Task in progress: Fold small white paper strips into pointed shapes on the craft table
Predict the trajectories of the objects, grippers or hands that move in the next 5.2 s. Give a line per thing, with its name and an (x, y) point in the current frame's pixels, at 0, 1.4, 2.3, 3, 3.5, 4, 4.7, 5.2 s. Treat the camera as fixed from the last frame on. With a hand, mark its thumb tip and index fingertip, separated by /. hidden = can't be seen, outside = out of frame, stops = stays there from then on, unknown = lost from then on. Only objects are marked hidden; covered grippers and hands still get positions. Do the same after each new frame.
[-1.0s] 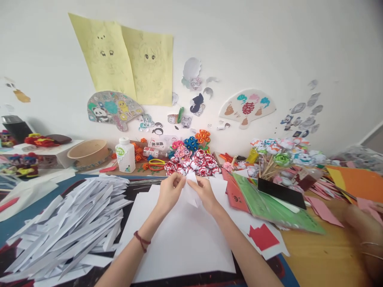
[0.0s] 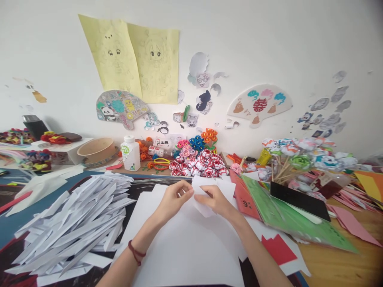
small folded white paper: (203, 196) (200, 183) (201, 182) (199, 179) (202, 180) (203, 181) stops
left hand: (194, 190)/(193, 193) (193, 190)/(188, 196) (191, 197)/(194, 197) (195, 191)/(192, 180) (193, 188)/(192, 192) (195, 189)/(193, 195) (193, 188)/(191, 193) (193, 188)/(191, 192)
right hand: (195, 195)/(202, 202) (202, 192)/(203, 194) (200, 192)/(202, 200) (198, 192)/(196, 194) (197, 193)/(195, 191) (197, 191)/(195, 192) stops

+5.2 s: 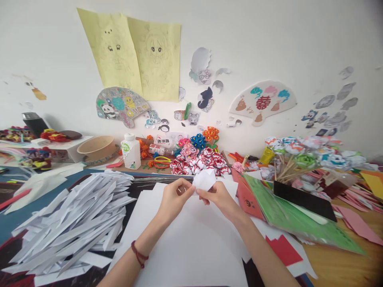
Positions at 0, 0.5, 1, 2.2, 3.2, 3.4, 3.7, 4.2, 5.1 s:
small folded white paper: (204, 181) (202, 182) (203, 181) (195, 198) (190, 209) (191, 212) (192, 211) (192, 209) (192, 213)
right hand: (198, 190)/(198, 193) (197, 193)/(197, 195) (198, 189)/(201, 195) (198, 190)/(198, 190) (196, 195)/(196, 197) (196, 195)/(196, 197) (196, 194)/(197, 196) (197, 194)/(198, 196) (194, 198)/(196, 201)

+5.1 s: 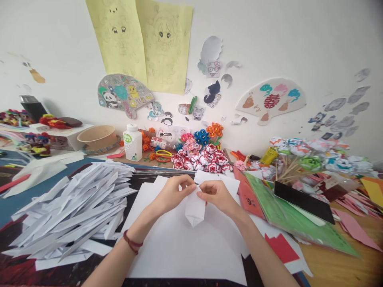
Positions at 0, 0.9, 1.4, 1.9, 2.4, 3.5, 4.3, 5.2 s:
small folded white paper: (195, 207) (195, 209) (196, 207) (196, 208) (201, 204) (203, 190) (197, 209) (198, 209)
left hand: (196, 186)/(195, 191) (196, 186)/(196, 192) (197, 185)/(198, 191) (197, 187)/(198, 191) (194, 188)/(194, 193) (190, 184)/(190, 191) (186, 205)/(185, 208) (187, 203)/(192, 203)
right hand: (198, 193)/(199, 196) (197, 196)/(197, 197) (199, 195)/(199, 196) (198, 193)/(199, 196) (202, 187)/(202, 191) (212, 178)/(211, 181) (206, 209)/(208, 211) (205, 206)/(205, 204)

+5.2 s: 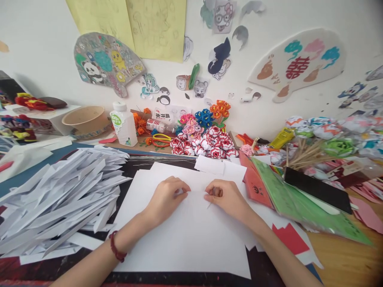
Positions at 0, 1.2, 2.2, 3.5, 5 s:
left hand: (186, 193)/(191, 193) (189, 202)/(192, 200) (187, 198)/(186, 201) (184, 197)/(186, 195) (196, 200)/(195, 200)
right hand: (206, 197)/(206, 194) (207, 196)/(205, 200) (209, 198)/(206, 203) (215, 203)/(208, 205) (202, 201)/(202, 205)

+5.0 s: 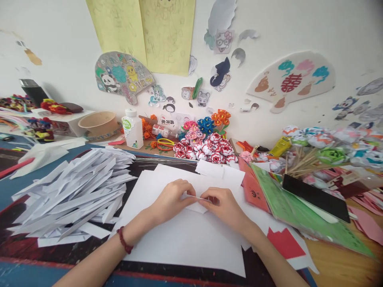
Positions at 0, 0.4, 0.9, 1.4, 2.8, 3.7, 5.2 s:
left hand: (196, 198)/(194, 199) (196, 201)/(196, 206) (193, 196)/(194, 201) (193, 184)/(184, 197) (190, 195)/(190, 196) (189, 195)/(193, 195) (190, 201)/(192, 201)
right hand: (201, 200)/(201, 204) (201, 205)/(205, 211) (202, 205)/(205, 210) (203, 198)/(203, 202) (205, 199)/(207, 200) (206, 198)/(203, 195) (206, 201)/(204, 201)

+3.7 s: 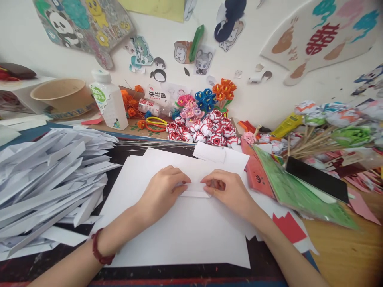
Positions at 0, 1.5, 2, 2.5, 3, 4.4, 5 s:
small folded white paper: (196, 190) (196, 190) (196, 193) (196, 193) (199, 190) (200, 193) (203, 195)
left hand: (186, 184)/(191, 185) (188, 192)/(190, 192) (185, 194)/(190, 191) (188, 190)/(188, 190) (198, 189)/(195, 190) (187, 195)/(183, 200) (193, 196)/(191, 201)
right hand: (206, 187)/(203, 184) (207, 191)/(204, 191) (208, 191)/(207, 196) (211, 193)/(205, 195) (206, 191)/(204, 193) (211, 192)/(210, 197) (219, 191)/(215, 199)

